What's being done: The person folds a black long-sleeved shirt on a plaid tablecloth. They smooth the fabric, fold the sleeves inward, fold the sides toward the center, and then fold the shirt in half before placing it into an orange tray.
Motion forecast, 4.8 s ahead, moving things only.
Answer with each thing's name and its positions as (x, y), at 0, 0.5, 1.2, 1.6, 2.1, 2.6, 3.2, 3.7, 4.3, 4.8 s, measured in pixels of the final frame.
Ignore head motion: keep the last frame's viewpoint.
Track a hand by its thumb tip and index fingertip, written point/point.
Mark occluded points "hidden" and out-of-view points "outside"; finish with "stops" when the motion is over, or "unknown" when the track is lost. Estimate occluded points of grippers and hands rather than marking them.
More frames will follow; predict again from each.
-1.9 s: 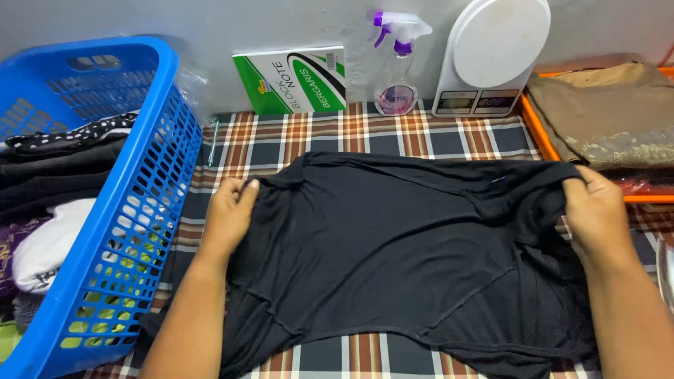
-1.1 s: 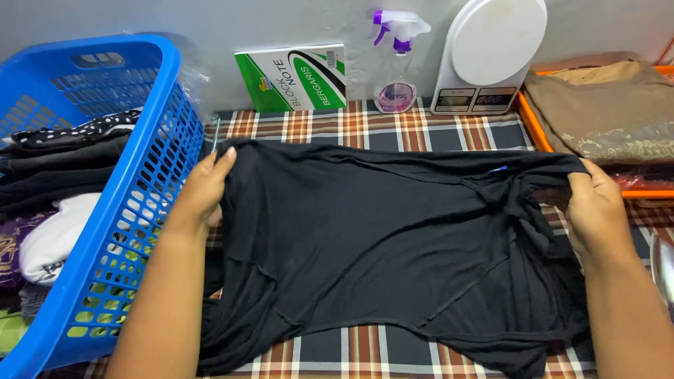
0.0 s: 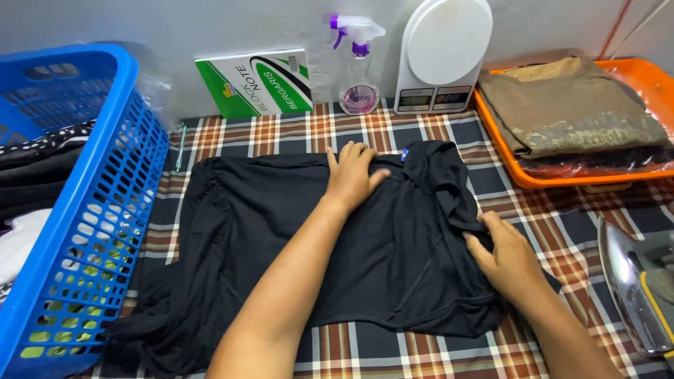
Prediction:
black long-sleeved shirt: (342, 253) (317, 228) (304, 214) (308, 208) (347, 230) (322, 219) (329, 218) (324, 215) (326, 259) (370, 273)
left hand: (385, 174)/(376, 155) (273, 128)/(265, 127) (400, 196)/(389, 158) (406, 228)/(396, 171) (373, 147)/(374, 140) (303, 120)/(304, 115) (324, 138)/(306, 135) (358, 257)/(356, 251) (319, 368)/(296, 358) (405, 190)/(387, 180)
right hand: (466, 242)/(474, 223) (471, 247)/(481, 229) (487, 246)/(494, 252) (536, 212)/(540, 218) (540, 207)/(536, 196) (466, 262)/(472, 254) (511, 217)/(522, 214) (546, 211)/(533, 201) (555, 201)/(542, 199) (545, 227)/(541, 216)

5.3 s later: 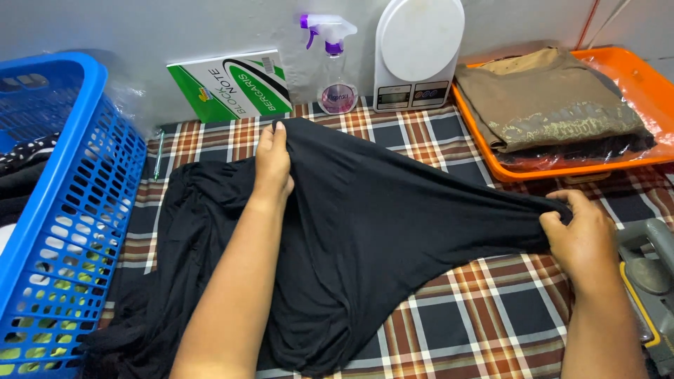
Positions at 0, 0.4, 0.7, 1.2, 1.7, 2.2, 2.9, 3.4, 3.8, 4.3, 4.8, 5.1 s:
black long-sleeved shirt: (332, 234) (333, 234) (334, 234) (324, 239) (326, 246) (325, 246) (355, 263) (336, 250) (336, 252) (333, 251) (333, 237) (335, 233)
left hand: (278, 123)/(287, 125) (311, 124)/(303, 116) (315, 140)/(309, 130) (379, 333)/(370, 300) (387, 345)/(385, 347) (391, 356)/(388, 354) (356, 251)/(345, 249) (340, 151)/(324, 143) (337, 146)/(323, 153) (322, 129)/(318, 136) (316, 111)/(301, 95) (319, 101)/(307, 83)
right hand: (553, 217)/(550, 200) (550, 207)/(549, 201) (554, 191)/(555, 188) (553, 201)/(553, 192) (582, 207)/(586, 193) (568, 216)/(589, 205) (518, 203)/(531, 208) (522, 223)/(547, 218) (534, 221)/(546, 223) (539, 220)/(556, 215) (562, 213)/(563, 199) (556, 195)/(577, 196)

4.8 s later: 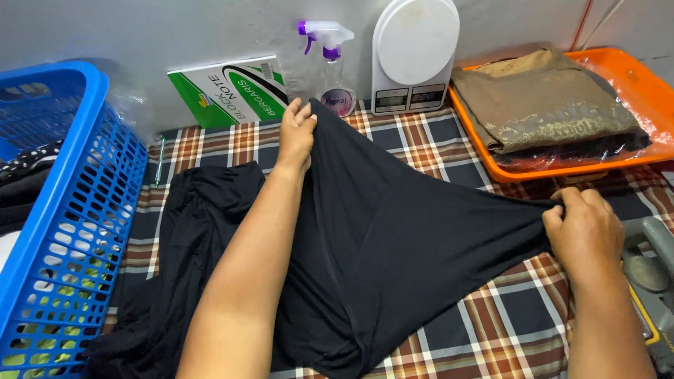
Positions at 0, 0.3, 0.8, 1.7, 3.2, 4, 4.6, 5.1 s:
black long-sleeved shirt: (332, 240) (333, 236) (359, 226) (309, 251) (308, 248) (308, 269) (311, 249) (297, 237)
left hand: (313, 116)/(297, 100) (315, 105)/(303, 88) (361, 247)/(341, 233) (352, 333)/(347, 325) (203, 239)/(174, 211) (178, 360)/(153, 368) (172, 195)/(170, 191) (171, 185)/(153, 163)
right hand: (559, 212)/(559, 199) (552, 195)/(572, 195) (555, 210)/(581, 210) (505, 193)/(515, 201) (320, 150)/(318, 143) (288, 233)/(293, 218) (272, 144)/(275, 145) (250, 152)/(252, 111)

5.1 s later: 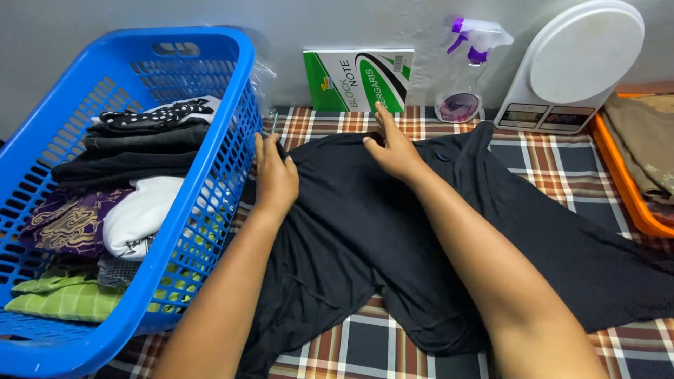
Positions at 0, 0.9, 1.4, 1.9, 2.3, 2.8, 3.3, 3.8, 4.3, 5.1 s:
black long-sleeved shirt: (395, 237) (379, 233) (379, 237) (399, 234) (397, 231) (407, 219) (406, 233) (409, 237) (403, 228) (424, 219)
left hand: (287, 160)/(278, 136) (178, 342)/(166, 343) (241, 362)/outside (285, 261)/(271, 220) (268, 195)/(256, 179) (338, 139)/(312, 107) (296, 295)/(277, 279) (242, 317)/(224, 294) (309, 158)/(295, 141) (367, 168)/(358, 137)
right hand: (367, 142)/(377, 102) (365, 297)/(363, 295) outside (360, 264)/(347, 261) (416, 208)/(406, 207) (367, 292)/(349, 281) (469, 232)/(464, 234) (533, 204)/(544, 194) (463, 162)/(470, 155) (500, 168)/(509, 150)

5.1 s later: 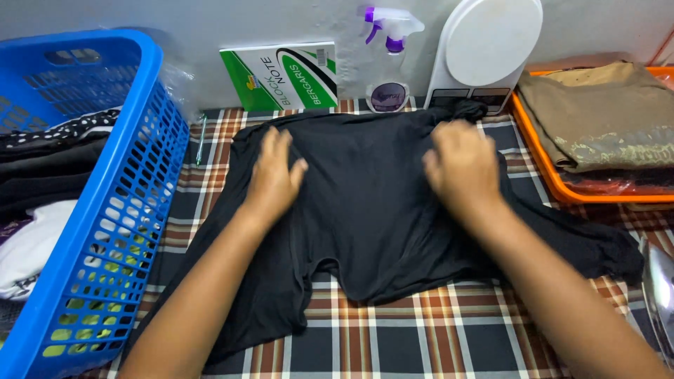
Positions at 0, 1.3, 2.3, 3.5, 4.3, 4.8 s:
black long-sleeved shirt: (363, 211) (366, 220) (380, 219) (371, 221) (362, 228) (372, 226)
left hand: (303, 165)/(289, 134) (467, 341)/(448, 296) (480, 320)/(477, 295) (251, 128)/(245, 122) (233, 221)/(214, 216) (298, 246)/(273, 218)
right hand: (430, 153)/(435, 134) (513, 215)/(525, 213) (653, 297)/(646, 305) (372, 167)/(380, 149) (328, 126)/(336, 105) (353, 144)/(368, 123)

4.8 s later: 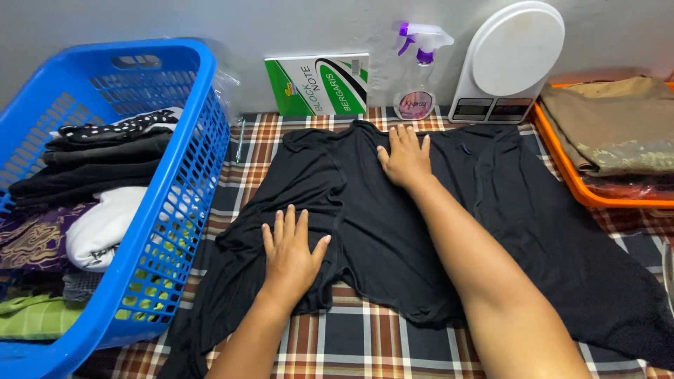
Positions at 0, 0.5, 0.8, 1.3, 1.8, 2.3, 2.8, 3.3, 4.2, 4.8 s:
left hand: (328, 239)/(304, 213) (327, 240)/(304, 214) (327, 241)/(304, 215) (328, 241)/(305, 214) (325, 240)/(306, 212) (324, 241)/(305, 212) (324, 241)/(305, 212) (324, 242)/(305, 213) (324, 243)/(305, 215) (316, 308)/(325, 304)
right hand: (378, 148)/(392, 130) (371, 152)/(389, 133) (372, 151)/(391, 128) (375, 261)/(364, 216) outside outside outside outside/(385, 376) outside/(387, 355) outside/(387, 339)

